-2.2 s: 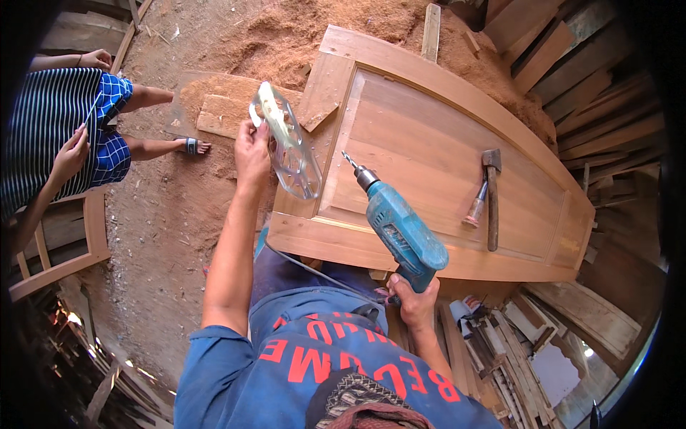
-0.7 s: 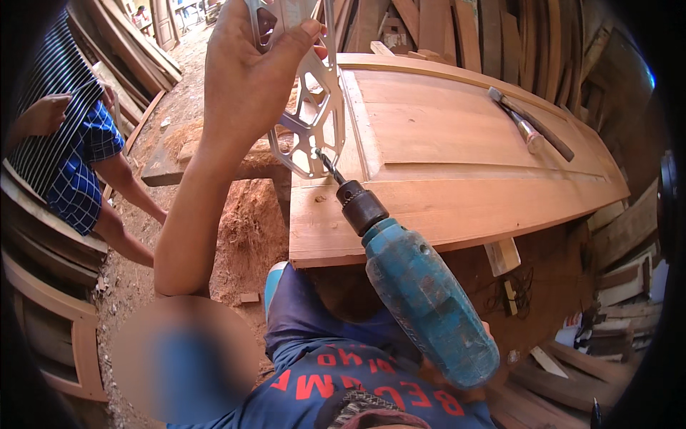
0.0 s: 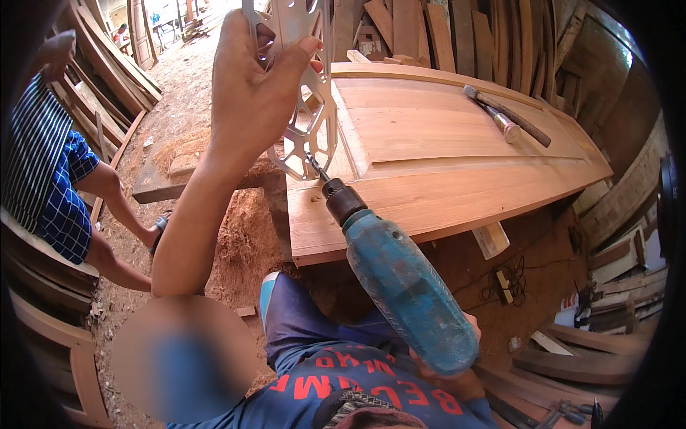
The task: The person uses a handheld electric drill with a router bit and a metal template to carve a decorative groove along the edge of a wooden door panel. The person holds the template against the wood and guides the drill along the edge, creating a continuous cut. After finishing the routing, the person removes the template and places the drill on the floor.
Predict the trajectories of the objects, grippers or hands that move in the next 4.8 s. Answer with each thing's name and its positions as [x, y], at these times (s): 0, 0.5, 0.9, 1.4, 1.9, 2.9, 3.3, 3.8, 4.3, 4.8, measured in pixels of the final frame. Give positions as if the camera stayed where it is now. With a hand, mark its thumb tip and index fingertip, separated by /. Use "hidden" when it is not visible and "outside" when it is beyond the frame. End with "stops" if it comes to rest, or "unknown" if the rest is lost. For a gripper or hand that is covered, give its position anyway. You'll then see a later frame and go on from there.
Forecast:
left hand: [308, 36]/[287, 23] [313, 43]/[288, 26] [309, 45]/[279, 27] [305, 49]/[279, 27] [303, 48]/[278, 27] [301, 46]/[275, 34] [304, 47]/[278, 33] stops
right hand: [400, 348]/[423, 306] [393, 354]/[418, 305] [388, 356]/[401, 311] [391, 354]/[400, 318] [391, 351]/[402, 320] [393, 345]/[400, 315] [394, 347]/[402, 318] [395, 347]/[403, 315] [397, 347]/[403, 317] [399, 348]/[403, 323]

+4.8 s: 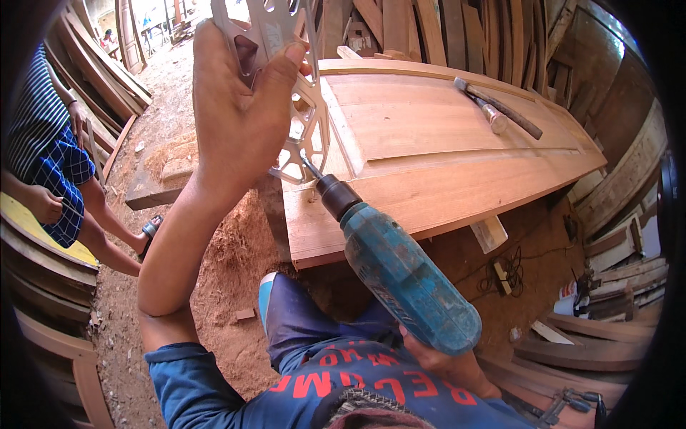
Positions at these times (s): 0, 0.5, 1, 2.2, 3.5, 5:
teal electric drill: [403, 270] [400, 270] [400, 269] [457, 267] [484, 219] [486, 205]
silver metal template with cutouts: [284, 70] [288, 70] [290, 69] [269, 100] [284, 102] [318, 61]
left hand: [296, 46]/[270, 30] [302, 51]/[274, 33] [303, 50]/[278, 29] [241, 70]/[230, 65] [258, 124]/[251, 122] [310, 98]/[295, 103]
right hand: [400, 344]/[403, 319] [398, 343]/[402, 310] [400, 343]/[404, 312] [441, 330]/[452, 308] [466, 284]/[473, 257] [461, 292]/[473, 267]

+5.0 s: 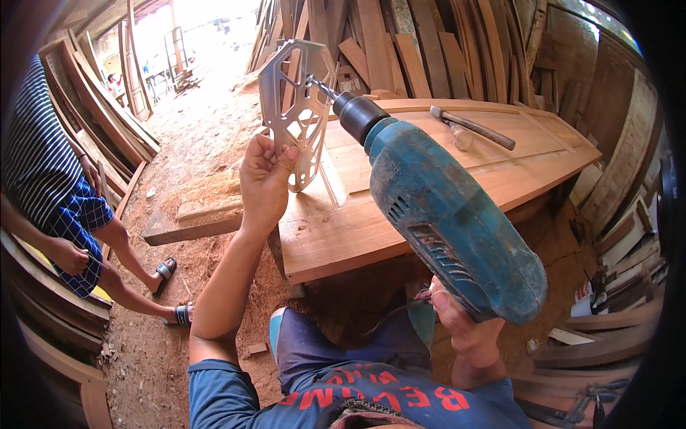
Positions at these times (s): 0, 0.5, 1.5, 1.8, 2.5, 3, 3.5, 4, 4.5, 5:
teal electric drill: [447, 214] [442, 212] [304, 330] [292, 304] [288, 283] [284, 304] [289, 319] [377, 264] [422, 149] [398, 103]
silver metal template with cutouts: [297, 116] [301, 115] [223, 273] [238, 247] [256, 219] [227, 239] [184, 249] [206, 244] [283, 266] [286, 185]
left hand: [294, 146]/[282, 151] [298, 149]/[287, 153] [233, 296]/[227, 297] [244, 264]/[242, 263] [256, 239]/[259, 237] [229, 252]/[229, 254] [186, 260]/[189, 262] [191, 255]/[198, 257] [267, 263]/[262, 273] [273, 182]/[270, 199]
right hand: [436, 295]/[442, 271] [427, 295]/[430, 277] [347, 370]/[335, 333] [326, 338]/[318, 307] [308, 324]/[306, 292] [304, 348]/[305, 309] [321, 368]/[309, 318] [416, 321]/[409, 298] [491, 164]/[480, 158] [433, 104]/[433, 110]

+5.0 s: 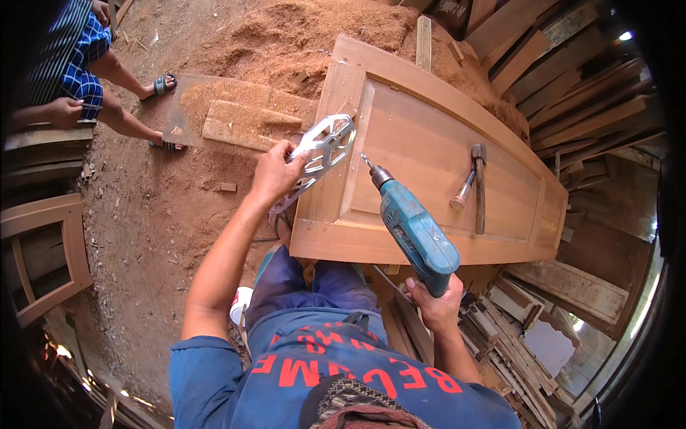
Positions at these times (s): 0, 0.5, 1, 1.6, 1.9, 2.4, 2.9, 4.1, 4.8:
teal electric drill: [416, 231] [415, 185] [401, 173] [400, 172] [400, 172] [401, 166] stops
silver metal template with cutouts: [314, 160] [318, 151] [322, 151] [324, 151] [325, 150] stops
left hand: [305, 154]/[296, 161] [309, 150]/[295, 158] [311, 155]/[298, 165] [313, 156]/[300, 166] [314, 155]/[301, 166] [314, 158]/[301, 165] [313, 157]/[301, 166] [311, 156]/[297, 161] [323, 165]/[309, 171]
right hand: [407, 283]/[414, 268] [426, 231]/[430, 217] [419, 216]/[419, 197] [419, 212]/[421, 196] [421, 210]/[420, 195] [424, 200]/[423, 182] [419, 204]/[421, 183] [422, 201]/[421, 178] [419, 203]/[417, 184]

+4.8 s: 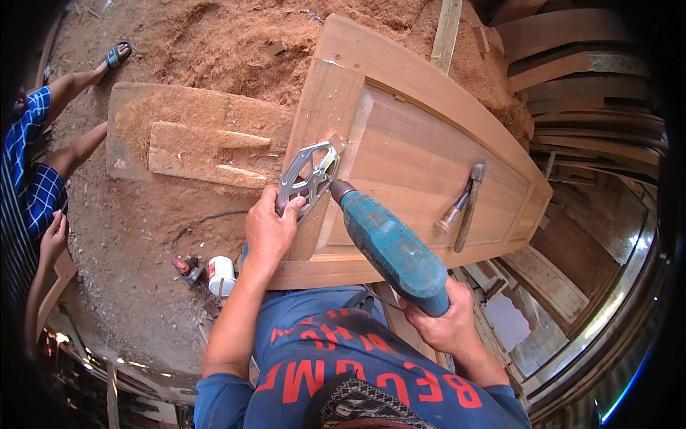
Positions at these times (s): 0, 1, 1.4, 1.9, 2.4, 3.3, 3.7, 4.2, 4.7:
teal electric drill: [391, 245] [417, 258] [402, 248] [393, 248] [389, 248] [389, 244] [387, 244] [376, 249] [365, 258]
left hand: [299, 198]/[283, 203] [288, 189]/[276, 188] [288, 189]/[273, 191] [290, 191]/[273, 191] stops
right hand: [404, 306]/[407, 280] [424, 320]/[427, 293] [416, 307]/[420, 283] [410, 306]/[412, 276] [410, 307]/[412, 279] [409, 302]/[410, 274] [405, 305]/[407, 280] [393, 313]/[398, 286] [379, 320]/[385, 291]

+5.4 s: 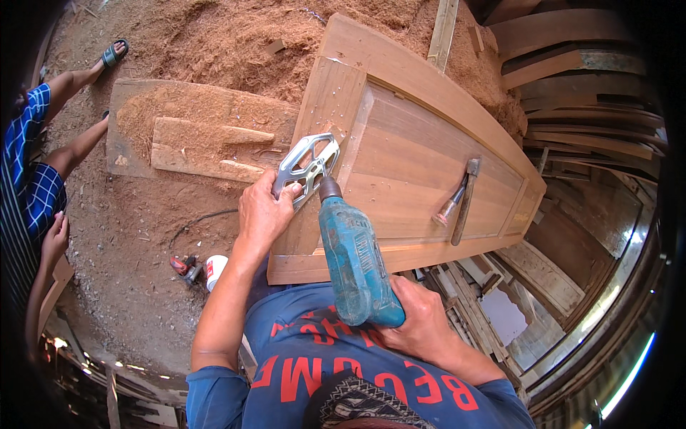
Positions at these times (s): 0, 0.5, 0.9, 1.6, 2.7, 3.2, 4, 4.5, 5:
teal electric drill: [353, 257] [360, 254] [385, 248] [387, 240] [392, 233] stops
right hand: [368, 315]/[379, 289] [377, 312]/[388, 284] [402, 307]/[407, 279] [408, 298]/[409, 270] [413, 293]/[413, 264] [412, 294]/[416, 264] [413, 292]/[416, 264] stops

